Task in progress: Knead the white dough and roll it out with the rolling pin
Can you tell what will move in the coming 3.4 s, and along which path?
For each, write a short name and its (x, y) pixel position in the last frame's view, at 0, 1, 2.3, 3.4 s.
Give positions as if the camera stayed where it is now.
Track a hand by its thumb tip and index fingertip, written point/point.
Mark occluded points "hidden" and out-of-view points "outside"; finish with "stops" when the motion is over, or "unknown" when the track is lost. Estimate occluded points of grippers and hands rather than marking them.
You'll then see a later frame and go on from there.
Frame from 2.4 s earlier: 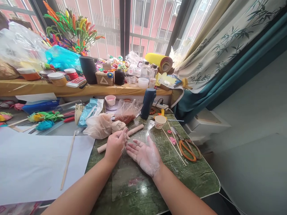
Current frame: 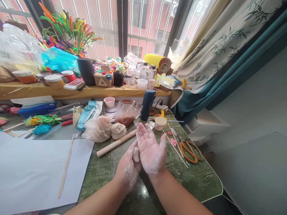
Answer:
right hand: (166, 134)/(147, 124) (154, 139)/(138, 127) (130, 140)/(121, 142) (136, 140)/(134, 137)

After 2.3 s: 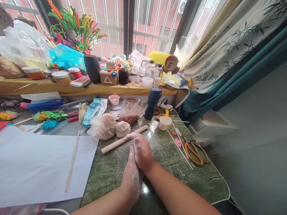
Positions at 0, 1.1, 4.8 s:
left hand: (134, 149)/(139, 144) (132, 138)/(147, 138) unknown
right hand: (135, 138)/(126, 140) (141, 139)/(138, 135) (122, 160)/(120, 147)

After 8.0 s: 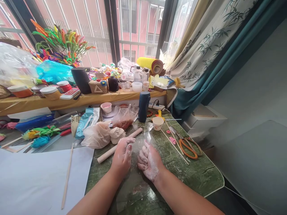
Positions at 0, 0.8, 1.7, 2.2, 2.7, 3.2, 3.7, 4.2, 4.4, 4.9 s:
small lump of white dough: hidden hidden (147, 152) (136, 152) (122, 151) (130, 144) (127, 149) (127, 149) (128, 149) (132, 149)
left hand: (130, 145)/(135, 143) (130, 139)/(129, 155) (145, 160)/(146, 145) (140, 154)/(144, 149) (121, 138)/(121, 152) (134, 142)/(132, 138) (127, 139)/(133, 141) (126, 138)/(133, 138) (127, 139)/(133, 142) (133, 142)/(138, 141)
right hand: (145, 140)/(148, 155) (149, 134)/(141, 145) (149, 138)/(147, 144) (145, 136)/(141, 149) (138, 146)/(133, 153) (146, 139)/(141, 139) (152, 128)/(155, 127) (135, 150)/(130, 145) (126, 167)/(117, 158) (137, 147)/(135, 145)

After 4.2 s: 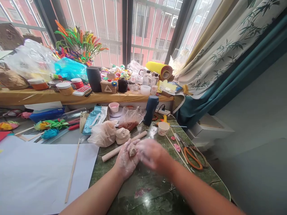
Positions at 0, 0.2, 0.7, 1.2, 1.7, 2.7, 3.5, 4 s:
small lump of white dough: (132, 150) (134, 150) (138, 151) (150, 154) (148, 151) (149, 155) (136, 150) (128, 147)
left hand: (132, 140)/(139, 140) (133, 141)/(139, 144) (140, 144)/(144, 144) (152, 161)/(148, 146) (151, 160)/(150, 146) (150, 163)/(153, 151) (147, 160)/(149, 150) (128, 137)/(131, 145)
right hand: (142, 152)/(137, 146) (131, 168)/(123, 158) (144, 149)/(141, 147) (151, 140)/(152, 153) (150, 136)/(151, 150) (150, 144)/(148, 146) (153, 140)/(143, 144) (153, 143)/(141, 142)

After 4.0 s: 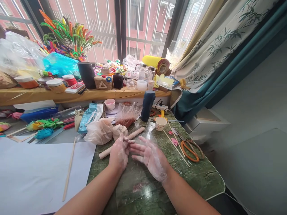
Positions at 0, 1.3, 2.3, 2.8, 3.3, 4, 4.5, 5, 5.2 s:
small lump of white dough: (125, 144) hidden (132, 146) (144, 149) (154, 151) hidden hidden hidden (147, 152)
left hand: (125, 134)/(127, 141) (146, 154)/(146, 149) (136, 140)/(136, 141) (140, 142)/(133, 155) (147, 158)/(149, 144) (135, 144)/(137, 154) (132, 139)/(134, 151) (148, 158)/(155, 151) (148, 159)/(150, 146)
right hand: (150, 139)/(137, 138) (147, 138)/(141, 141) (138, 150)/(137, 140) (150, 139)/(146, 140) (155, 134)/(153, 148) (149, 136)/(134, 143) (148, 140)/(138, 144) (150, 140)/(147, 144) (149, 140)/(145, 145)

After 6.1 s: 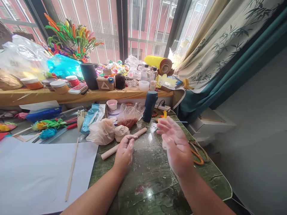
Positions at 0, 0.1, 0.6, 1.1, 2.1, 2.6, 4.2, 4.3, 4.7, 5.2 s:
small lump of white dough: (165, 144) (158, 146) (146, 154) (141, 156) (138, 155) (137, 155) hidden (155, 146) (136, 158) hidden
right hand: (162, 136)/(166, 120) (153, 142)/(150, 129) (139, 156)/(145, 155) (150, 156)/(148, 148) unknown

